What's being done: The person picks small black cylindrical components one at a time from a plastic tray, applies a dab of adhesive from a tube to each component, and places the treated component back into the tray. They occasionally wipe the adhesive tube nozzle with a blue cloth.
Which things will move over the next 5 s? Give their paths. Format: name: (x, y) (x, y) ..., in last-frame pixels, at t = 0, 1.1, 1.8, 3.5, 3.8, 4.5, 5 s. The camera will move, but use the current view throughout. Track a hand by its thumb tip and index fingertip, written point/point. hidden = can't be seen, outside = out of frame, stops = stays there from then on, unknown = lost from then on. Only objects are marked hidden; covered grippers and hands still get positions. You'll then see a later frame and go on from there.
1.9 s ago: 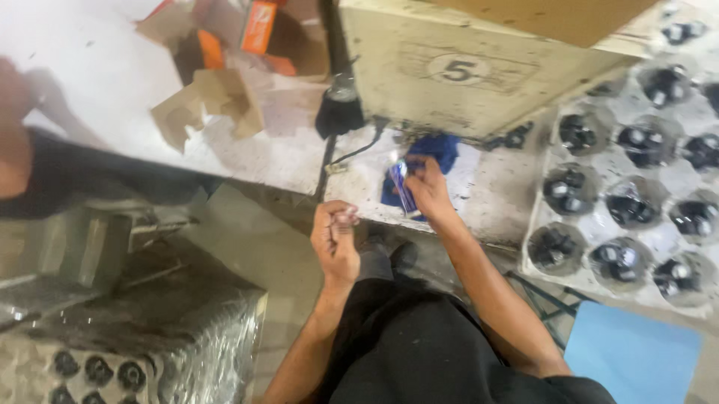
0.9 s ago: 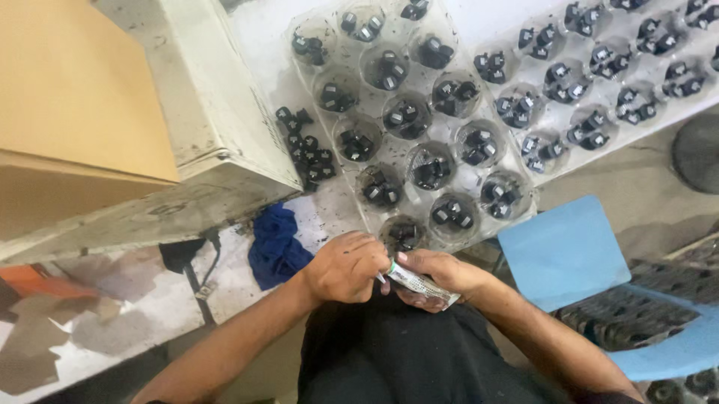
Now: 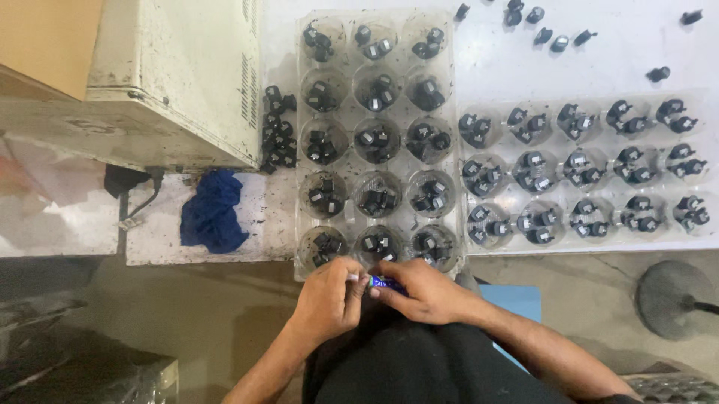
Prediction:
blue and white adhesive tube: (384, 284) (517, 262) (487, 286) hidden hidden hidden hidden
pointed plastic nozzle: (355, 277) (290, 382) hidden (296, 277) (280, 222) (471, 125) (481, 196)
clear plastic tray of small black components: (376, 140) (376, 140) (376, 140) hidden (408, 143) (604, 168) (602, 174)
small black cylindrical component: (422, 242) (422, 242) (422, 242) (422, 242) (400, 255) (495, 220) (481, 216)
small black cylindrical component: (430, 257) (430, 257) (430, 257) (430, 257) (414, 259) (483, 232) (477, 230)
small black cylindrical component: (439, 248) (439, 248) (439, 248) (439, 248) (425, 245) (516, 228) (500, 224)
small black cylindrical component: (420, 200) (420, 200) (420, 200) (420, 200) (424, 203) (542, 205) (529, 205)
small black cylindrical component: (436, 203) (436, 203) (436, 203) (436, 203) (438, 211) (541, 221) (528, 221)
left hand: (365, 276)/(355, 272) (278, 348)/(266, 376) (273, 256)/(283, 258) (336, 269)/(307, 275) (323, 222)/(289, 222) (492, 153)/(479, 118) (479, 150)/(460, 146)
right hand: (375, 295)/(375, 280) (516, 270)/(501, 259) (491, 293)/(479, 284) unknown

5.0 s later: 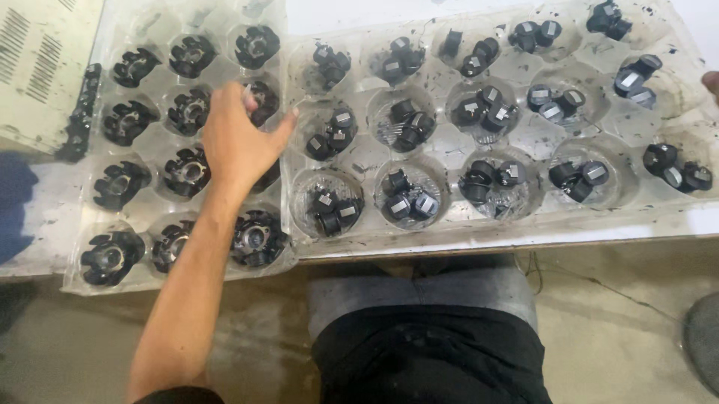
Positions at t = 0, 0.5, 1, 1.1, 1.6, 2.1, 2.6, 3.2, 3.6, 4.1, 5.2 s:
blue and white adhesive tube: hidden (479, 221) (412, 283) (414, 283) (412, 289) (423, 332) (398, 289) (412, 338) (434, 270) (471, 243) (510, 283)
pointed plastic nozzle: (275, 155) (310, 254) (362, 270) (367, 272) (368, 272) (368, 299) (369, 286) (364, 319) (387, 258) (416, 230) (437, 260)
small black cylindrical component: (324, 201) (323, 205) (323, 205) (323, 205) (323, 205) (323, 205) (323, 205) (323, 205) (323, 205) (314, 205) (386, 247)
left hand: (291, 101)/(254, 93) (317, 259)/(323, 250) (369, 276)/(366, 256) (376, 277)/(370, 256) (390, 280)/(341, 229) (372, 297)/(359, 266) (380, 294)/(344, 269) (378, 319)/(335, 287) (337, 244)/(313, 212) (329, 211)/(305, 181) (398, 263)/(379, 223)
right hand: (642, 112)/(658, 89) (474, 248)/(471, 225) (402, 297)/(403, 259) (399, 299)/(402, 258) (399, 304)/(394, 274) (418, 298)/(388, 333) (399, 309)/(385, 262) (396, 339)/(377, 356) (441, 291)/(428, 260) (483, 261)/(489, 238) (539, 318)/(546, 289)

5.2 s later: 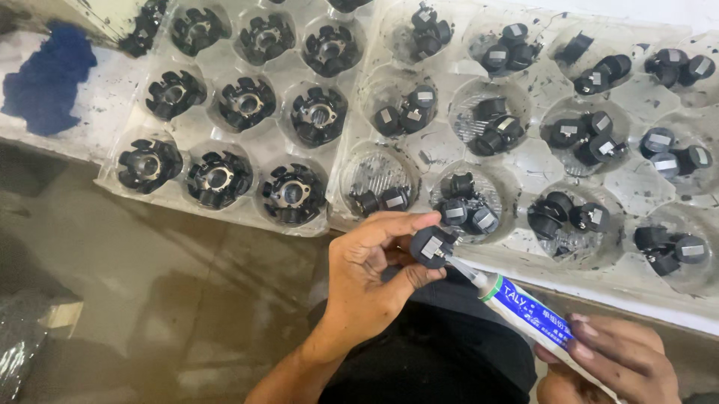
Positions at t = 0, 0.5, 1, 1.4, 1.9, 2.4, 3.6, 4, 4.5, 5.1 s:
blue and white adhesive tube: (537, 320) (541, 324) (538, 321) (536, 318) (540, 321) (546, 320) (577, 324) (577, 322) (620, 285) (556, 318)
pointed plastic nozzle: (465, 269) (472, 276) (472, 272) (472, 271) (477, 271) (484, 274) (498, 269) (498, 270) (582, 244) (482, 279)
small black cylindrical component: (431, 247) (436, 250) (435, 246) (435, 243) (436, 246) (454, 266) (388, 181) (371, 162) stops
small black cylindrical component: (364, 203) (364, 203) (364, 203) (364, 203) (364, 203) (364, 203) (364, 203) (364, 203) (373, 201) (416, 258)
left hand: (438, 268)/(434, 220) (440, 274)/(443, 223) (440, 270)/(439, 222) (440, 268)/(437, 218) (448, 271)/(443, 221) (442, 283)/(454, 245) (392, 199)/(380, 158) (359, 173)/(380, 147) (370, 211)/(368, 180) (434, 281)/(398, 238)
right hand: (554, 365)/(577, 341) (561, 373)/(572, 353) (574, 379)/(570, 351) (570, 373)/(573, 349) (564, 358)/(577, 361) (555, 358)/(585, 354) (576, 337)/(616, 349) (584, 334)/(621, 346) (633, 309)/(641, 293) (558, 326)/(597, 332)

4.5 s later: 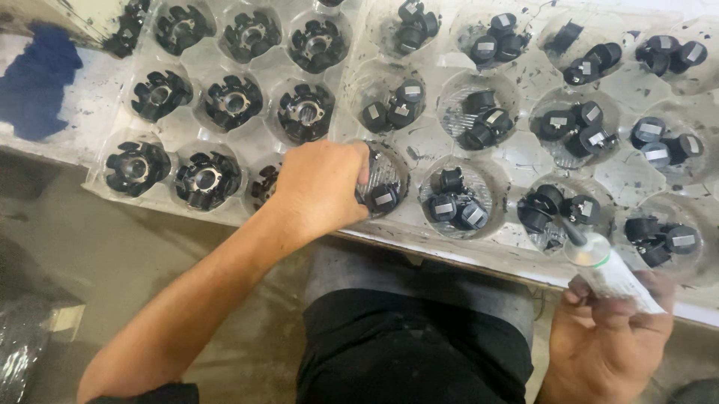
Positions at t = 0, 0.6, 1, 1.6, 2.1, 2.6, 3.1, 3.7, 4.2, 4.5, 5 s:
blue and white adhesive tube: (612, 276) (549, 310) (535, 315) (529, 312) (530, 312) (544, 313) (542, 312) (532, 312) (567, 293) (560, 293) (574, 287)
pointed plastic nozzle: (574, 235) (475, 272) (461, 274) (464, 269) (467, 269) (482, 264) (477, 269) (470, 269) (499, 238) (489, 238) (504, 234)
small black cylindrical component: (362, 196) (401, 253) (411, 247) (417, 244) (415, 242) (426, 252) (439, 263) (428, 263) (344, 179) (346, 190) (347, 191)
left hand: (360, 207)/(357, 176) (423, 276)/(386, 234) (423, 262)/(418, 220) (425, 264)/(427, 219) (426, 263)/(424, 217) (440, 275)/(436, 225) (435, 280)/(448, 242) (423, 269)/(443, 243) (356, 196)/(332, 168) (361, 210)/(330, 192) (391, 197)/(405, 185)
right hand: (625, 300)/(634, 283) (551, 319)/(590, 324) (534, 329)/(580, 333) (552, 356)/(567, 341) (558, 361)/(565, 349) (544, 333)/(589, 345) (545, 349)/(574, 339) (540, 356)/(547, 337) (566, 305)/(605, 331) (559, 301)/(595, 329) (575, 296)/(611, 311)

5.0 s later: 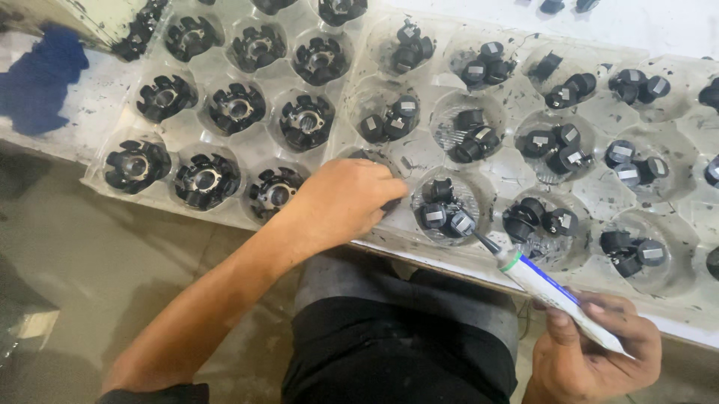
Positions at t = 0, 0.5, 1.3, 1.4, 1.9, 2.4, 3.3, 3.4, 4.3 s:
blue and white adhesive tube: (554, 296) (513, 324) (491, 324) (492, 326) (496, 327) (494, 328) (509, 324) (507, 322) (554, 327)
pointed plastic nozzle: (490, 245) (444, 289) (430, 286) (432, 288) (437, 288) (438, 287) (451, 280) (450, 280) (489, 273)
small black cylindrical component: (389, 202) (378, 255) (396, 261) (397, 262) (397, 260) (396, 259) (417, 276) (418, 275) (375, 195)
left hand: (385, 205)/(399, 194) (397, 272)/(376, 232) (401, 278)/(400, 235) (401, 281)/(402, 236) (409, 282)/(403, 233) (409, 280)/(403, 232) (413, 292)/(424, 255) (412, 291)/(425, 255) (373, 212)/(378, 180)
right hand: (555, 305)/(588, 320) (512, 328)/(548, 338) (497, 344)/(527, 345) (497, 355)/(518, 342) (516, 364)/(526, 346) (512, 367)/(524, 350) (503, 348)/(541, 339) (507, 336)/(545, 343) (552, 338)/(598, 359)

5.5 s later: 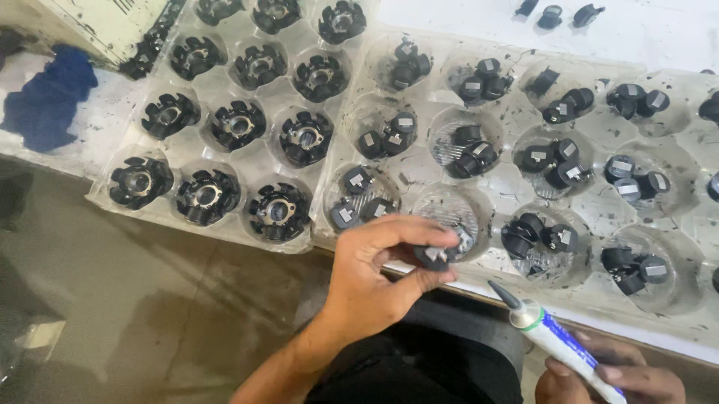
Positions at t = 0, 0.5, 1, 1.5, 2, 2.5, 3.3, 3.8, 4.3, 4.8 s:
blue and white adhesive tube: (559, 346) (536, 348) (530, 350) (532, 357) (539, 356) (536, 351) (626, 361) (631, 367) (607, 363) (572, 367)
pointed plastic nozzle: (507, 297) (473, 301) (471, 302) (474, 307) (478, 307) (478, 304) (553, 301) (554, 301) (536, 298) (511, 314)
small black cylindrical component: (436, 255) (429, 268) (435, 273) (434, 274) (439, 285) (447, 296) (433, 223) (447, 202) stops
small black cylindrical component: (427, 233) (427, 233) (427, 233) (427, 233) (427, 233) (427, 233) (427, 233) (427, 233) (441, 235) (428, 274)
left hand: (454, 274)/(456, 239) (434, 285)/(433, 243) (439, 296)/(444, 246) (436, 297)/(439, 252) (445, 310)/(449, 263) (442, 313)/(457, 274) (438, 242)/(433, 198) (439, 193)/(446, 192) (434, 249)/(422, 237) (458, 287)/(444, 250)
right hand: (589, 369)/(603, 350) (540, 371)/(583, 377) (565, 383)/(574, 377) (568, 393)/(569, 367) (578, 395)/(575, 369) (549, 379)/(594, 376) (612, 360)/(657, 381) (619, 371)/(668, 401) (613, 367)/(655, 391) (579, 387)/(616, 381)

